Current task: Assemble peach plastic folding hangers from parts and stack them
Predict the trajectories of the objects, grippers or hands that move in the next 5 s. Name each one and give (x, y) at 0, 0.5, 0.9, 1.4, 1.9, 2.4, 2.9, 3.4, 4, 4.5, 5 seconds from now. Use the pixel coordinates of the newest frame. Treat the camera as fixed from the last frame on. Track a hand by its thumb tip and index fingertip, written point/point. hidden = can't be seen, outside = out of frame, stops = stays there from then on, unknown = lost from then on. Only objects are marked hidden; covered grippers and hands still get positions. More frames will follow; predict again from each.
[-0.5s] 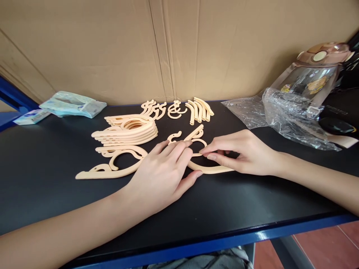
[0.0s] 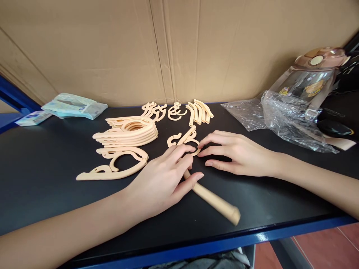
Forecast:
partly assembled peach folding hanger: (186, 169) (184, 169) (184, 169) (184, 169) (184, 169) (186, 168) (180, 163) (179, 168) (179, 164) stops
small peach notched hanger arm piece: (170, 143) (173, 138) (172, 140) (173, 137) (193, 143) (223, 127) (220, 139) (219, 138) (213, 140) (213, 143) (216, 144)
left hand: (198, 173)/(191, 171) (166, 151)/(169, 141) (162, 147)/(167, 142) (157, 143)/(168, 137) (178, 146)/(183, 147) (193, 194)/(214, 179) (196, 174)/(187, 173) (195, 171)/(199, 153) (189, 163)/(182, 170) (194, 164)/(186, 169) (195, 164)/(188, 170)
right hand: (208, 164)/(198, 159) (211, 152)/(203, 149) (209, 148)/(204, 149) (209, 149)/(203, 148) (203, 170)/(185, 138) (218, 125)/(213, 108) (212, 128)/(213, 136) (210, 128)/(205, 138) (206, 142)/(200, 142) (204, 149)/(199, 148) (205, 151)/(203, 150)

